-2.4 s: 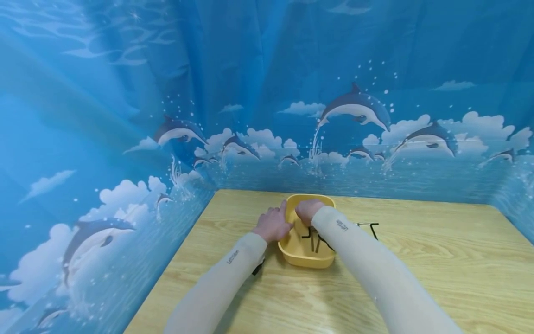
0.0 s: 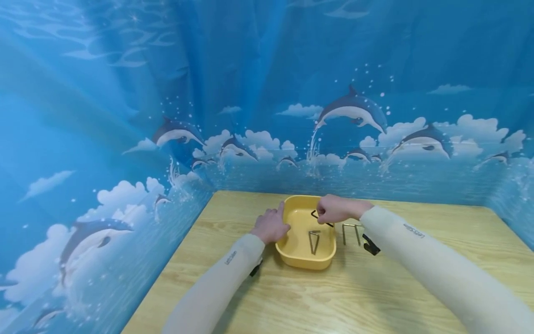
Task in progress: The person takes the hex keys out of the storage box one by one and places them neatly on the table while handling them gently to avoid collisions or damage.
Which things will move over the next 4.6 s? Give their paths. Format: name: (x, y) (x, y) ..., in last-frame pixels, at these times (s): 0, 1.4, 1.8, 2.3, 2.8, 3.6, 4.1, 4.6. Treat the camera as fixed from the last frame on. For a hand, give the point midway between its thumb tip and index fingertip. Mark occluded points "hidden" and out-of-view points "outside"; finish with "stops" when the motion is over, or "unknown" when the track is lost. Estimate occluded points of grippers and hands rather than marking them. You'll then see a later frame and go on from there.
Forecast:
black hex key: (320, 219) (386, 240) (383, 246) (386, 240) stops
right hand: (323, 219) (386, 241) (385, 246) (387, 243) (386, 239) (382, 236) (352, 226) (318, 226)

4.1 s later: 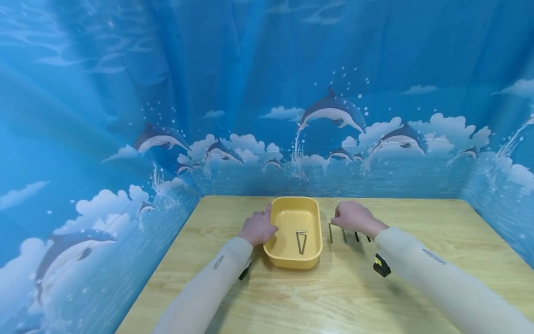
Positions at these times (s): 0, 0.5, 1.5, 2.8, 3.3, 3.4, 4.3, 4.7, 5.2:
silver hex key: (298, 241) (298, 241) (298, 241) (294, 233) (299, 226) (302, 225) (346, 223) (368, 230) (381, 240)
right hand: (337, 224) (304, 226) (297, 234) (290, 228) (298, 222) (302, 220) (351, 218) (369, 225) (381, 232)

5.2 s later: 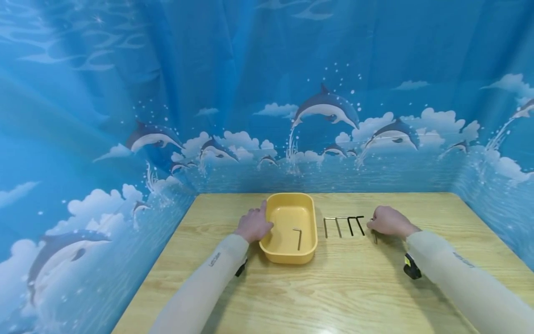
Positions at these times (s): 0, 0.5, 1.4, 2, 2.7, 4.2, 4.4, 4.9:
silver hex key: (375, 234) (374, 233) (371, 225) (370, 225) hidden (367, 224) stops
right hand: (374, 226) (373, 228) (374, 229) (373, 230) (363, 226) (294, 221) (290, 223) (296, 230)

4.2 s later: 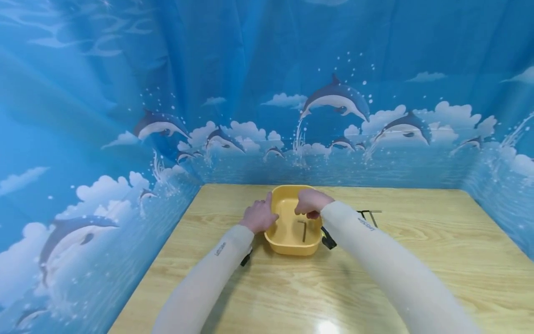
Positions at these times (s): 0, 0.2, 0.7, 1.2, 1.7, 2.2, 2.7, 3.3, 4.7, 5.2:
silver hex key: (305, 230) (305, 230) (304, 233) (302, 233) (296, 228) (289, 224) (291, 221) (301, 212) (371, 207) (384, 217)
right hand: (300, 214) (296, 216) (301, 224) (299, 227) (296, 226) (298, 222) (300, 221) (305, 212) (370, 212) (383, 221)

